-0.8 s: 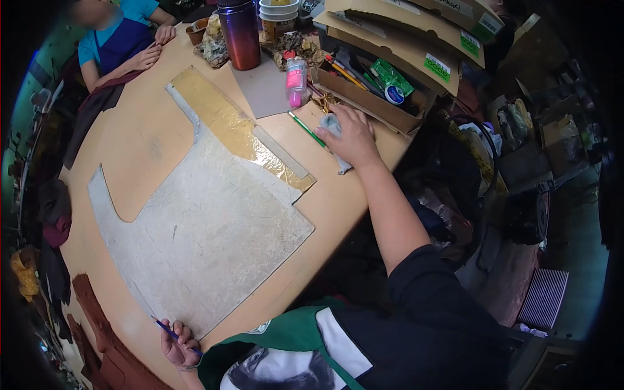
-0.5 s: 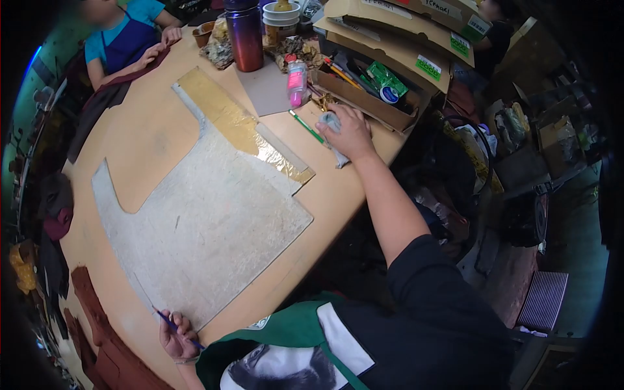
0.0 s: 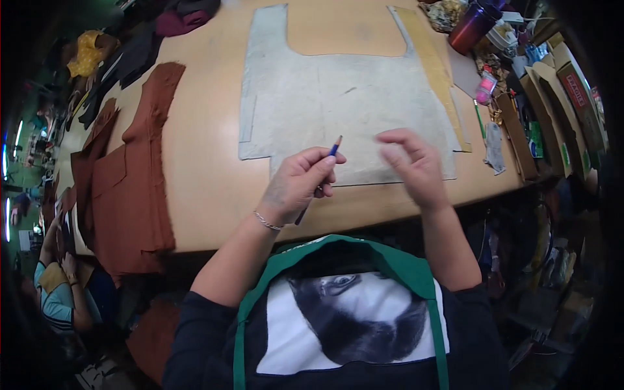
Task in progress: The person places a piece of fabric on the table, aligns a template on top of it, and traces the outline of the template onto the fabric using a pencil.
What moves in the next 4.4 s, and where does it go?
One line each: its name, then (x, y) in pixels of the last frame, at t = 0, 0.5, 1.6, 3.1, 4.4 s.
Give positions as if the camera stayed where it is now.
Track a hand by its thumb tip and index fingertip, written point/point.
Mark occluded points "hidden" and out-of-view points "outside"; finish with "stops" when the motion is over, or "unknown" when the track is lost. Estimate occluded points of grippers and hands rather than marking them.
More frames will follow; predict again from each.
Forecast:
blue pencil: (320, 178) (305, 188) (332, 168) (371, 128) (253, 161)
left hand: (332, 158)/(342, 162) (309, 183)/(324, 184) (301, 187)/(311, 185) (273, 214)/(263, 195) (252, 165)/(255, 149)
right hand: (392, 145)/(390, 134) (315, 184)/(319, 157) (351, 121)/(348, 125) (353, 86)/(353, 92) (265, 120)/(276, 125)

